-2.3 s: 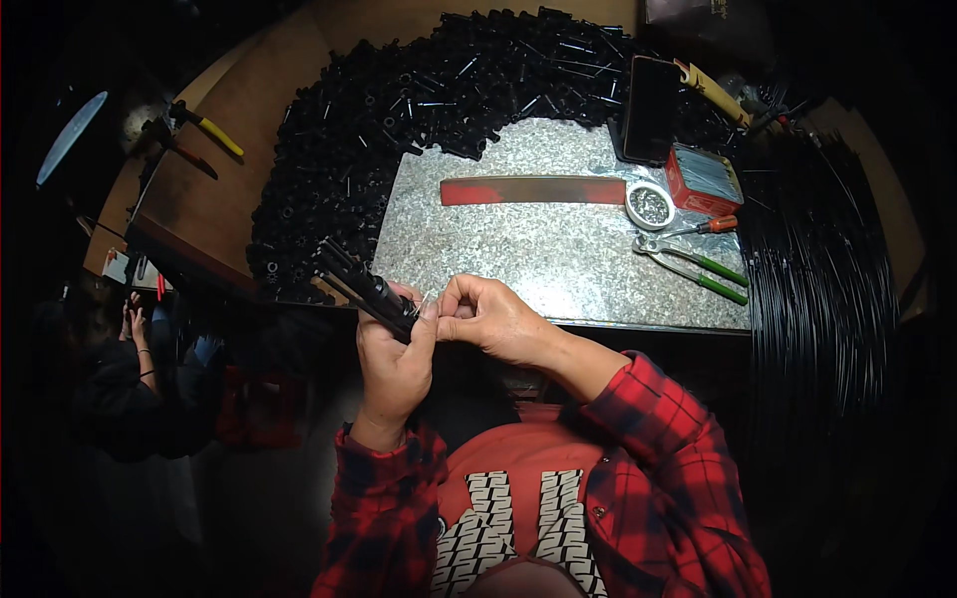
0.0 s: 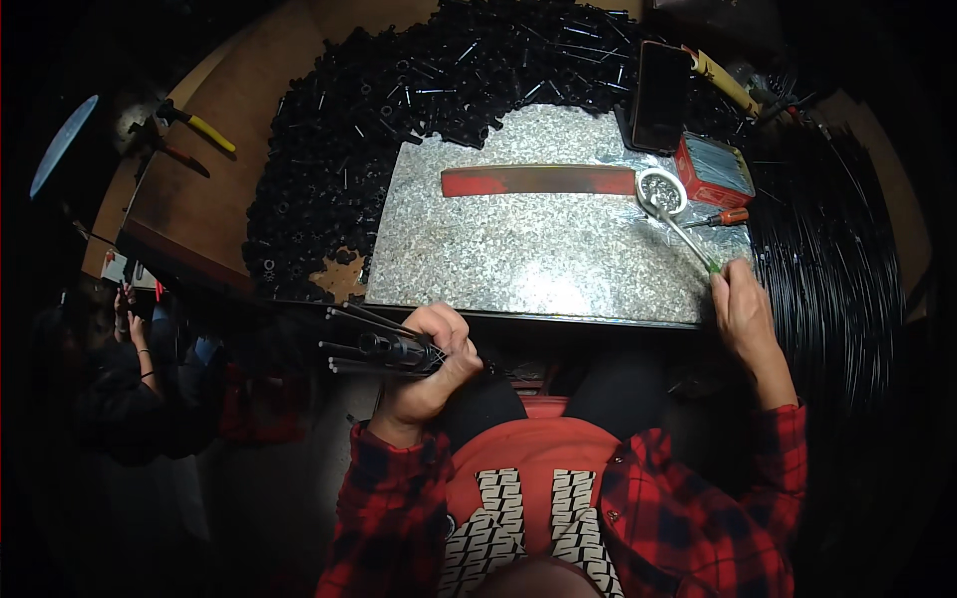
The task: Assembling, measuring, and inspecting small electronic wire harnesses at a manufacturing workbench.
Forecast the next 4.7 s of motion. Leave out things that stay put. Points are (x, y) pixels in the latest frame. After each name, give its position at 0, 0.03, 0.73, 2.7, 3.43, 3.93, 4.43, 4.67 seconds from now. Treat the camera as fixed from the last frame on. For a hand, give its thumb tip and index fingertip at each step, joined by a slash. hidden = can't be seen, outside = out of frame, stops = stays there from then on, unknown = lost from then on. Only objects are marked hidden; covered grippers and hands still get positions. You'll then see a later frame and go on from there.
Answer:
bundle of black ribs on a plastic hub: (398, 351) (397, 352) (402, 333) (442, 329) (437, 314) (442, 317) (432, 316) (433, 318)
green-handled steel pincers: (689, 245) (692, 242) (566, 280) (531, 398) (533, 355) (542, 356) (544, 358) (556, 357)
left hand: (477, 356)/(447, 345) (473, 353)/(445, 345) (469, 336)/(443, 333) (500, 395)/(486, 342) (496, 383)/(483, 317) (486, 389)/(478, 305) (481, 389)/(472, 304) (476, 393)/(471, 308)
right hand: (716, 279)/(728, 282) (716, 279)/(727, 282) (617, 274)/(630, 244) (580, 429)/(581, 435) (581, 389)/(584, 332) (589, 384)/(586, 354) (588, 385)/(599, 363) (613, 372)/(624, 342)

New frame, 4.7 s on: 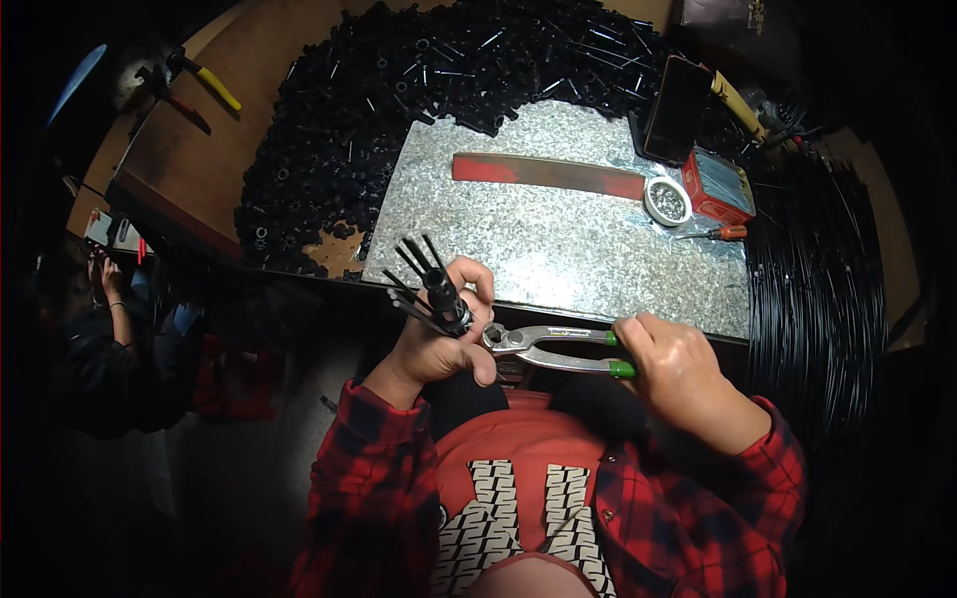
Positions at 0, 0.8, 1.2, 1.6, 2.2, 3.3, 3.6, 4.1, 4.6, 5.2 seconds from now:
bundle of black ribs on a plastic hub: (441, 300) (452, 291) (424, 293) (432, 310) (438, 306) (447, 293) (443, 297) (462, 356) (466, 307) (488, 303)
green-handled steel pincers: (570, 350) (558, 347) (597, 300) (637, 279) (599, 301) (576, 314) (572, 323) (575, 401) (560, 367) (580, 372)
left hand: (483, 382)/(477, 294) (479, 358)/(472, 299) (450, 342)/(459, 315) (496, 327)/(466, 329) (508, 363)/(470, 306) (507, 340)/(476, 289) (507, 350)/(479, 297) (499, 420)/(515, 343) (507, 375)/(511, 319) (518, 370)/(523, 324)
right hand: (612, 369)/(627, 341) (595, 373)/(613, 348) (601, 350)/(615, 323) (618, 336)/(638, 317) (644, 298)/(661, 284) (631, 311)/(648, 316) (628, 324)/(646, 326) (614, 439)/(613, 417) (618, 384)/(622, 369) (618, 394)/(621, 408)

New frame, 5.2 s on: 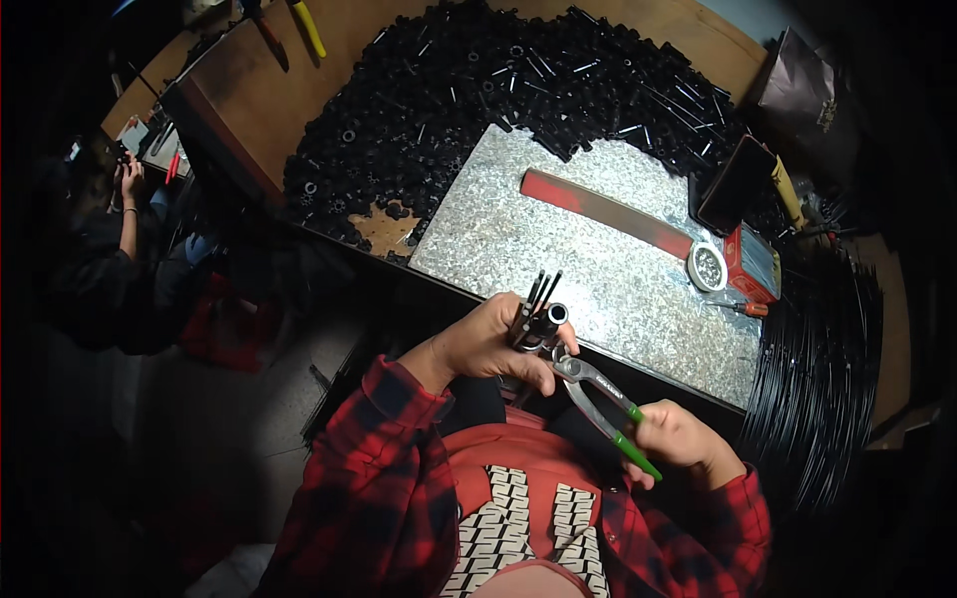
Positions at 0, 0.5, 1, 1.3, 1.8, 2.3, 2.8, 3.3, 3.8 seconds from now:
bundle of black ribs on a plastic hub: (540, 321) (551, 323) (529, 313) (523, 313) (519, 357) (516, 358) (515, 353) (572, 372) (553, 352)
green-handled steel pincers: (601, 405) (605, 377) (587, 370) (637, 344) (690, 233) (685, 227) (712, 227) (706, 295) (668, 338)
left hand: (552, 391)/(568, 349) (570, 396)/(571, 336) (558, 387)/(559, 317) (562, 377)/(553, 309) (562, 421)/(561, 343) (555, 420)/(558, 341) (558, 412)/(560, 335) (598, 433)/(613, 327) (590, 419)/(588, 314)
right hand: (633, 433)/(628, 447) (644, 417)/(625, 371) (593, 403)/(615, 391) (651, 363)/(661, 363) (714, 267)/(716, 267) (710, 263)/(713, 260) (716, 265)/(718, 269) (641, 332)/(629, 332) (604, 362)/(599, 358)

